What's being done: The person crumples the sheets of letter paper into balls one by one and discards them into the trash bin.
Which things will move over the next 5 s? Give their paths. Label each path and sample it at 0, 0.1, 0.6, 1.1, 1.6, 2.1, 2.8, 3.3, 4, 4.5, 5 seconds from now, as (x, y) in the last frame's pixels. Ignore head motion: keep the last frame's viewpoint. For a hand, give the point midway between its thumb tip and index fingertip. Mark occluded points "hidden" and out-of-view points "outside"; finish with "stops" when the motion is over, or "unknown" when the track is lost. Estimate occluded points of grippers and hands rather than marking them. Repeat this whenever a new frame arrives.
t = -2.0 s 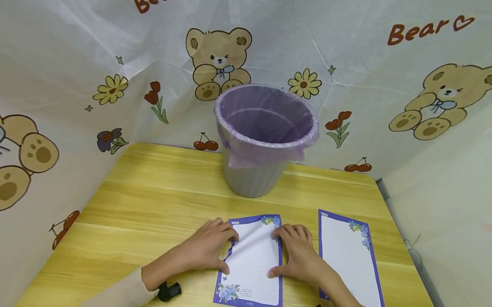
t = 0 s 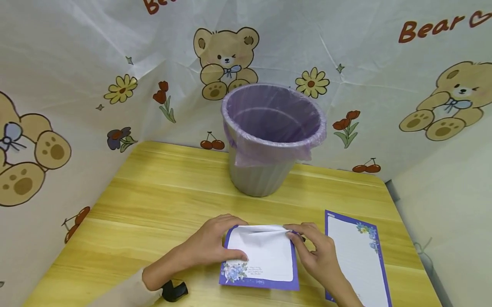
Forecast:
purple-bordered floral letter paper: (260, 256) (258, 258) (255, 255) (255, 251) (257, 240) (255, 237) (257, 241) (256, 243) (254, 245) (254, 248) (254, 241)
left hand: (252, 244) (251, 242) (248, 234) (250, 229) (260, 228) (252, 225) (256, 224) (256, 222) (257, 238) (253, 241) (251, 234)
right hand: (291, 234) (289, 236) (289, 236) (283, 234) (272, 228) (269, 224) (270, 231) (270, 232) (268, 239) (267, 241) (264, 250)

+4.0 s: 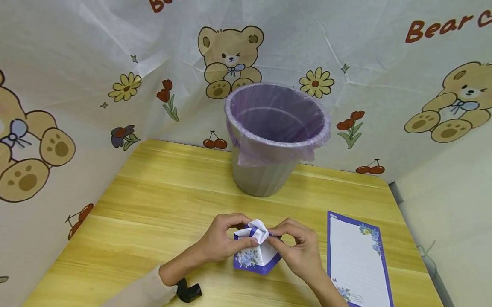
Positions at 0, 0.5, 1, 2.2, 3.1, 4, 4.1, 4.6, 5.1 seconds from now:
right hand: (270, 239) (270, 241) (267, 250) (271, 249) (270, 249) (272, 251) (270, 252) (267, 250) (265, 245)

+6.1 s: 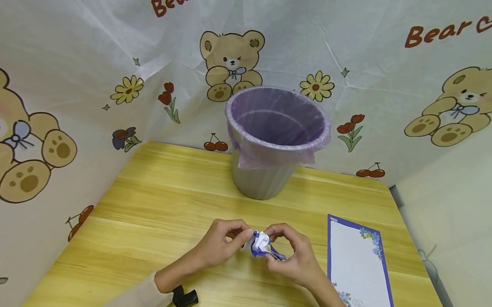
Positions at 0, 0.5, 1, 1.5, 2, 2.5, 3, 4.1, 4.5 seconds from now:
purple-bordered floral letter paper: (262, 244) (257, 240) (264, 246) (265, 248) (265, 235) (262, 225) (261, 228) (260, 233) (258, 236)
left hand: (256, 239) (265, 243) (266, 244) (265, 244) (261, 230) (259, 224) (259, 230) (253, 227) (253, 231)
right hand: (270, 248) (266, 246) (270, 243) (271, 249) (267, 240) (271, 229) (272, 237) (271, 242) (269, 249)

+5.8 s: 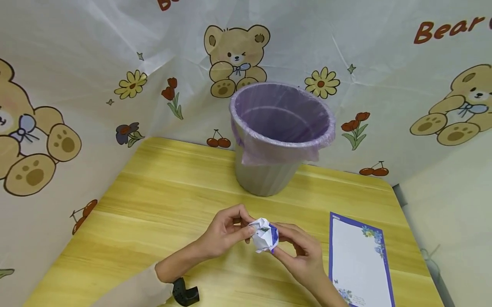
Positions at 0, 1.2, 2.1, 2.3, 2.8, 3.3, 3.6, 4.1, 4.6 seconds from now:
purple-bordered floral letter paper: (264, 235) (254, 234) (259, 235) (258, 232) (260, 229) (257, 237) (255, 237) (249, 236) (246, 239)
left hand: (257, 230) (252, 231) (256, 231) (256, 228) (254, 222) (252, 231) (250, 232) (244, 230) (242, 232)
right hand: (276, 240) (264, 244) (271, 244) (270, 241) (274, 237) (301, 200) (314, 178) (333, 145) (338, 122)

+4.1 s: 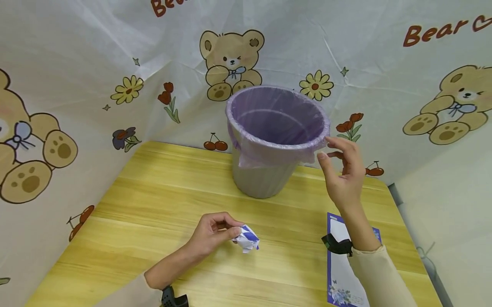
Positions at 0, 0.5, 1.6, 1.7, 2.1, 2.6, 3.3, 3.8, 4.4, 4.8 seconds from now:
purple-bordered floral letter paper: (247, 238) (244, 241) (239, 232) (238, 226) (238, 199) (246, 174) (254, 132) (257, 106) (270, 107) (270, 114)
left hand: (242, 232) (240, 234) (235, 225) (234, 220) (232, 194) (238, 169) (246, 123) (254, 97) (276, 95) (277, 103)
right hand: (328, 146) (332, 124) (326, 118) stops

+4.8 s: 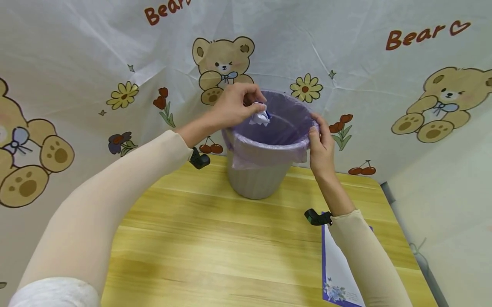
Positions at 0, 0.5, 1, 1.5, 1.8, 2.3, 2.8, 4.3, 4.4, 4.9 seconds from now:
purple-bordered floral letter paper: (261, 116) (252, 136) stops
purple-bordered floral letter paper: (337, 265) (337, 265) (337, 265) (337, 265) (337, 265) (337, 265) (337, 265) (293, 248) (283, 248) (250, 249)
left hand: (268, 105) (266, 106) (250, 91) (223, 110) (222, 134) (224, 166) (212, 198) (224, 226) (227, 229) (237, 244)
right hand: (316, 119) (315, 120) (315, 120) (318, 121) (325, 129) (335, 170) (353, 219) (321, 257) (312, 256) (276, 250)

